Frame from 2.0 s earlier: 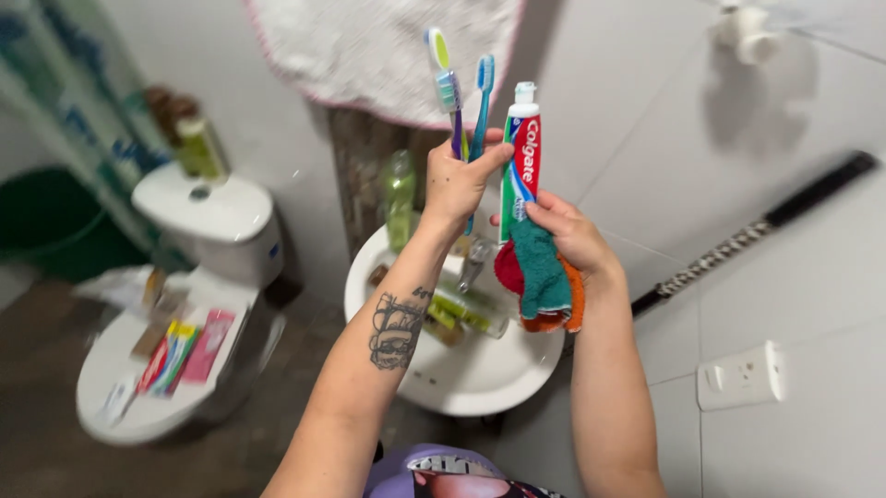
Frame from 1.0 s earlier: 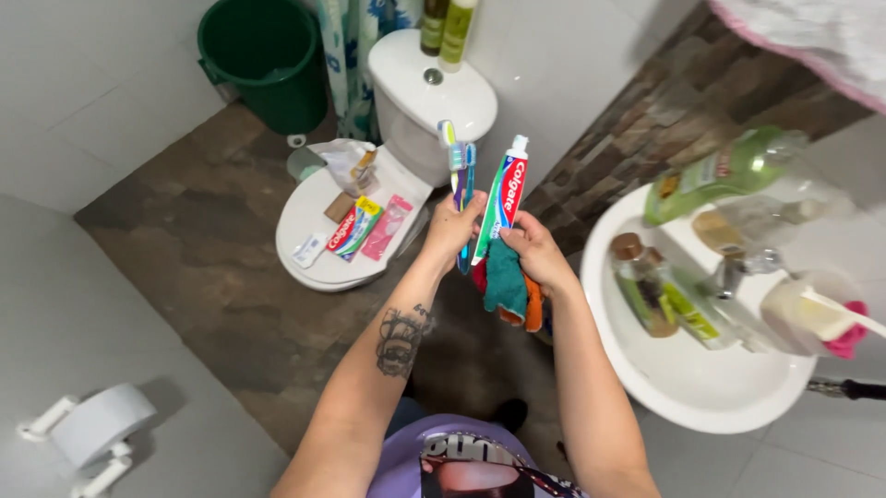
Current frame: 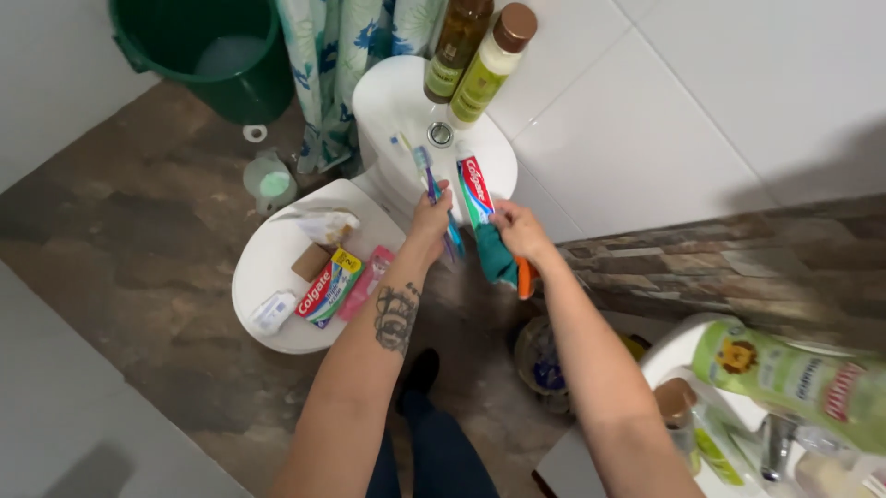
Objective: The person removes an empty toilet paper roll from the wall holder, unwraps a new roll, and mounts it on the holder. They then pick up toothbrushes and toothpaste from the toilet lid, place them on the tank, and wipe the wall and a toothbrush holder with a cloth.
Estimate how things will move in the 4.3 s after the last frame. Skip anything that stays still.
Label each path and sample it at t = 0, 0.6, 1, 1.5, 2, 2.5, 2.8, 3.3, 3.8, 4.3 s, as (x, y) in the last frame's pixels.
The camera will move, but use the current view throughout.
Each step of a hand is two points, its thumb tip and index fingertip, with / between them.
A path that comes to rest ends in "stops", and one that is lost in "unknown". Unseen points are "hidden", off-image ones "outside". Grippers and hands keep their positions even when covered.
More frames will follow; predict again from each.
bunch of toothbrushes: (435, 194) (445, 177) (441, 175) (447, 178) (457, 181) (460, 183) (463, 184) (460, 185) stops
Colgate toothpaste tube: (476, 190) (455, 162) (450, 159) (470, 156) stops
teal, orange and red cloth: (504, 260) (488, 219) (485, 211) (519, 183) (506, 173) (529, 220) (487, 230) (492, 225) (516, 197) (515, 196)
left hand: (447, 192)/(445, 187) (466, 178)/(437, 175) (460, 190)/(423, 168) (464, 193)/(442, 163) (484, 201)/(479, 172) (485, 200)/(477, 168) (473, 196)/(483, 172) (456, 179)/(449, 155) (454, 193)/(460, 186) (455, 195)/(455, 181)
right hand: (490, 217)/(485, 207) (473, 178)/(468, 172) (467, 177)/(473, 165) (515, 162)/(527, 151) (511, 183)/(507, 161) (535, 209)/(529, 205) (475, 221)/(479, 215) (474, 209)/(479, 205) (478, 178)/(481, 178) (480, 182)/(488, 171)

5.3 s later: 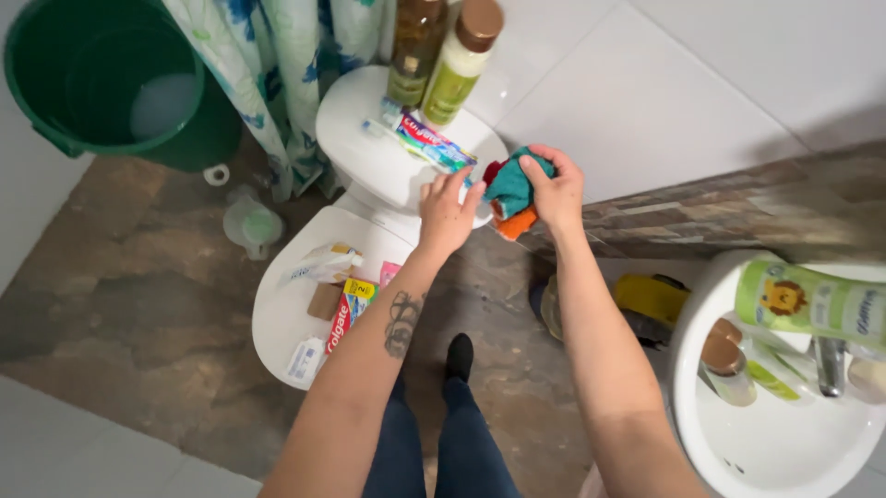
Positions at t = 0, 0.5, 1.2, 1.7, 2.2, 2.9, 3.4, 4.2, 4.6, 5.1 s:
teal, orange and red cloth: (514, 192) (671, 289) outside outside outside hidden hidden hidden hidden outside
left hand: (484, 188)/(472, 169) (683, 247)/(689, 233) outside outside outside unknown
right hand: (520, 162)/(531, 146) (696, 280)/(722, 235) outside unknown

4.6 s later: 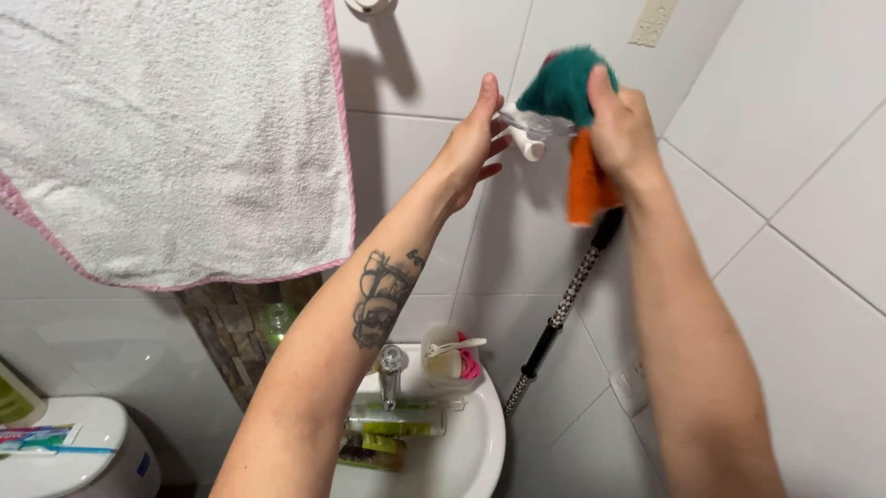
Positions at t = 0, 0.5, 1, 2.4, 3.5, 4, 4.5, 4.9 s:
teal, orange and red cloth: (576, 125) (545, 125) (539, 126) (578, 140) (576, 181) (532, 180) (534, 184) (528, 177)
left hand: (488, 78)/(503, 100) (455, 91)/(462, 118) (463, 105)/(471, 126) (515, 109)/(495, 111) (503, 116)/(497, 115) (497, 130)/(491, 111) (494, 142)/(492, 124) (495, 144)/(494, 128)
right hand: (586, 69)/(577, 131) (517, 125)/(503, 108) (511, 132)/(508, 123) (604, 91)/(578, 104) (588, 128)/(573, 139) (565, 166)/(542, 169) (537, 141)/(528, 152) (544, 125)/(528, 133)

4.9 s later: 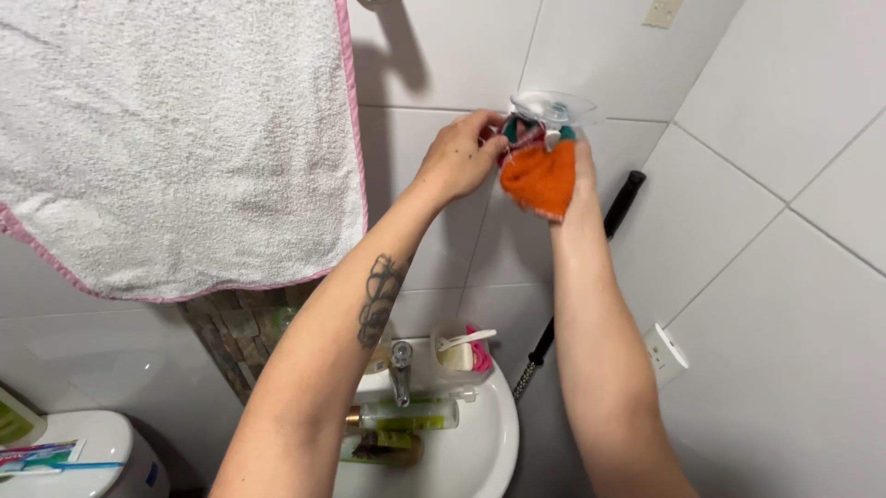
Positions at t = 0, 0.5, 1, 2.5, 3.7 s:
teal, orange and red cloth: (537, 169) (450, 117) (399, 103) (472, 168) outside
white towel with pink trim: (187, 141) (187, 141) (116, 138) (165, 117) (165, 117)
left hand: (503, 135)/(501, 118) (380, 124)/(365, 94) (303, 119)/(310, 108) (441, 159)/(441, 127) (449, 56)/(463, 28)
right hand: (553, 113)/(536, 122) (454, 90)/(487, 64) (351, 122)/(347, 82) (442, 191)/(441, 174) (513, 13)/outside

